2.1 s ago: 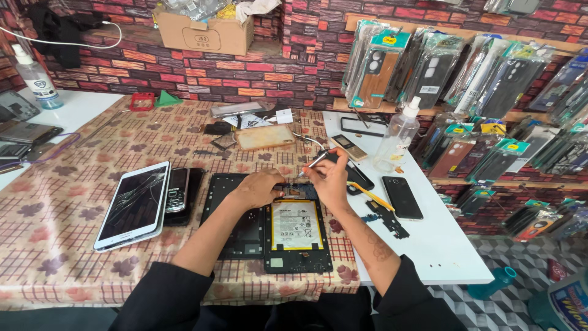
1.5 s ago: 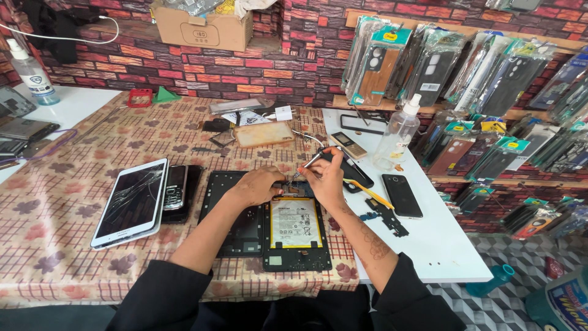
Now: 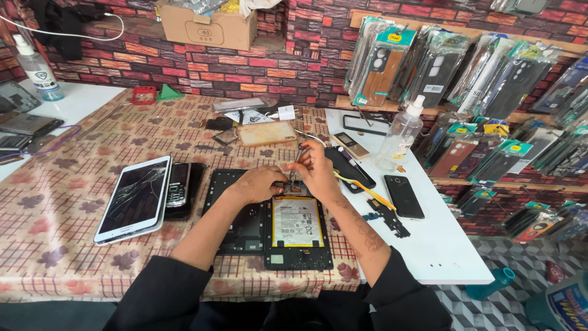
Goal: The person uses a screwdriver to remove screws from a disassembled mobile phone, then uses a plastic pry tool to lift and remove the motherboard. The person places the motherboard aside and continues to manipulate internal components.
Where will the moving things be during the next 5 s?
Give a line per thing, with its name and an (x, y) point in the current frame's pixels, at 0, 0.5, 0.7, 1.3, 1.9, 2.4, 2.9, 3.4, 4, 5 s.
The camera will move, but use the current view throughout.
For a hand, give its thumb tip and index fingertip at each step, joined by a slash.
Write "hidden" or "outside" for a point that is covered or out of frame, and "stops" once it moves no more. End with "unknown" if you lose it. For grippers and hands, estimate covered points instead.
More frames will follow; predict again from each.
left hand: (282, 193)/(286, 182) (281, 192)/(286, 182) (281, 193)/(285, 182) (248, 177)/(256, 178) (253, 181)/(257, 179) (286, 201)/(285, 196) (264, 182)/(267, 178) (259, 188)/(257, 180) (271, 180)/(266, 178) (279, 192)/(276, 179)

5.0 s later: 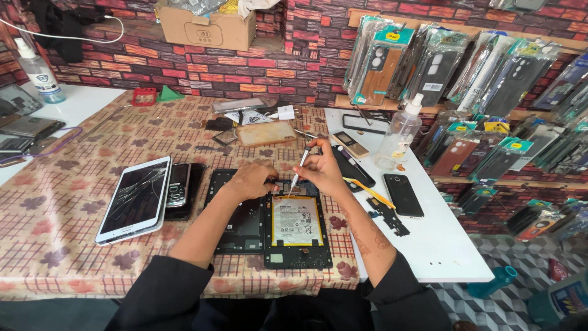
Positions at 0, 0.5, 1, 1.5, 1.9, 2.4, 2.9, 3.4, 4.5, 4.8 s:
small silver screwdriver: (300, 168) (298, 168) (298, 168) (297, 167) (283, 171) stops
left hand: (279, 191)/(276, 178) (277, 191)/(275, 178) (278, 191)/(274, 178) (278, 190)/(275, 178) (275, 190)/(275, 179) (275, 190)/(273, 178) (253, 177)/(256, 172) (248, 179)/(259, 181) (257, 184)/(260, 184) (256, 187)/(260, 186)
right hand: (297, 168)/(309, 147) (297, 164)/(313, 148) (296, 163)/(313, 149) (294, 165)/(310, 148) (280, 180)/(289, 156) (281, 174)/(289, 153) (276, 186)/(291, 154) (279, 178)/(293, 153) (281, 176)/(293, 151) (278, 182)/(291, 154)

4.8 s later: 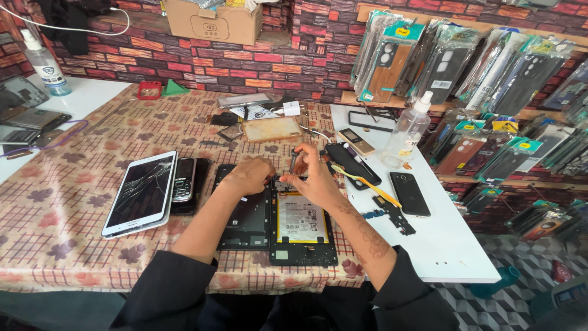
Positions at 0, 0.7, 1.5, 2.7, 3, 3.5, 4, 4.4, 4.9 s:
small silver screwdriver: (292, 165) (295, 164) (293, 163) (293, 167) (290, 168) (301, 160) stops
left hand: (261, 183)/(265, 182) (283, 204)/(281, 197) (280, 190)/(267, 181) (280, 192)/(258, 186) (279, 192)/(258, 185) (278, 191)/(261, 181) (272, 189)/(261, 180) stops
right hand: (284, 179)/(298, 151) (289, 176)/(303, 149) (289, 171)/(299, 147) (290, 176)/(300, 147) (287, 179)/(295, 151) (297, 164)/(314, 140) (298, 163)/(319, 144) (295, 165)/(314, 146) (294, 165)/(314, 147)

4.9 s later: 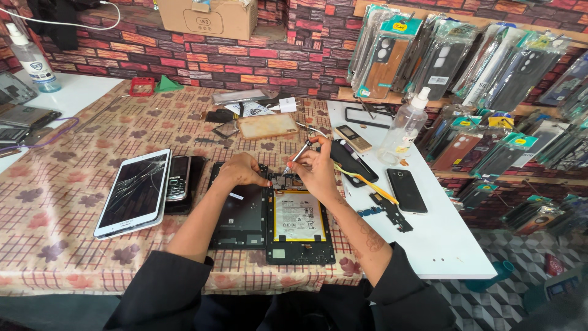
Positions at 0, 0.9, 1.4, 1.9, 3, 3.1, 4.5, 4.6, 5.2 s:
small silver screwdriver: (298, 156) (288, 160) (290, 159) (293, 157) (292, 158) (291, 159) (281, 160) (282, 160) (278, 162)
right hand: (290, 163)/(309, 144) (285, 169)/(297, 149) (285, 168)/(299, 146) (287, 166)/(302, 146) (286, 167)/(300, 146) (286, 168)/(299, 146) (277, 174)/(285, 148) (278, 171)/(289, 145) (275, 174)/(282, 150)

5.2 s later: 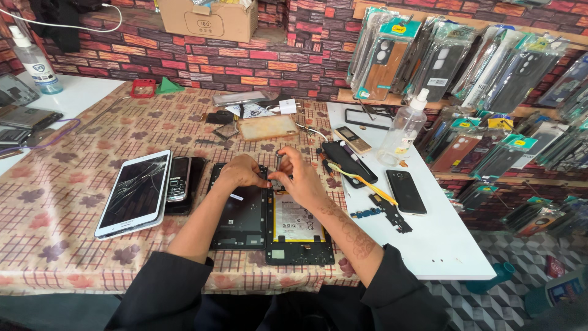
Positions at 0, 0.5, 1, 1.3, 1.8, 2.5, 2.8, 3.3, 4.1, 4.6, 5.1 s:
small silver screwdriver: (277, 163) (277, 162) (281, 159) stops
left hand: (268, 188)/(255, 181) (268, 187)/(255, 181) (268, 188)/(256, 179) (268, 188)/(256, 181) (261, 174)/(254, 168) (254, 183)/(256, 177) (266, 183)/(265, 181) (276, 200)/(276, 194) (269, 180)/(267, 174) (255, 173)/(259, 170) (262, 181)/(261, 171)
right hand: (275, 175)/(282, 151) (284, 172)/(282, 145) (283, 167)/(287, 142) (280, 167)/(294, 142) (283, 167)/(290, 141) (283, 161)/(293, 141) (280, 166)/(291, 146) (284, 162)/(295, 142) (282, 167)/(293, 142) (278, 168)/(294, 143) (283, 168)/(294, 141)

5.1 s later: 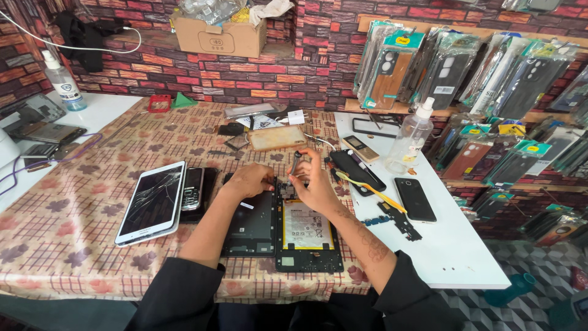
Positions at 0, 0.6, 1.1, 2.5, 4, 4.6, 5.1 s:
small silver screwdriver: (294, 166) (291, 175) (294, 176) (301, 174) (303, 176) (304, 172) (299, 171)
left hand: (272, 189)/(270, 180) (270, 186)/(270, 184) (262, 189)/(264, 185) (295, 215)/(293, 204) (287, 210)/(285, 200) (274, 174)/(267, 170) (273, 175)/(266, 172)
right hand: (291, 176)/(301, 150) (289, 187)/(296, 159) (292, 188)/(297, 158) (301, 179)/(307, 150) (302, 188)/(306, 157) (303, 173)/(314, 151) (297, 173)/(314, 154)

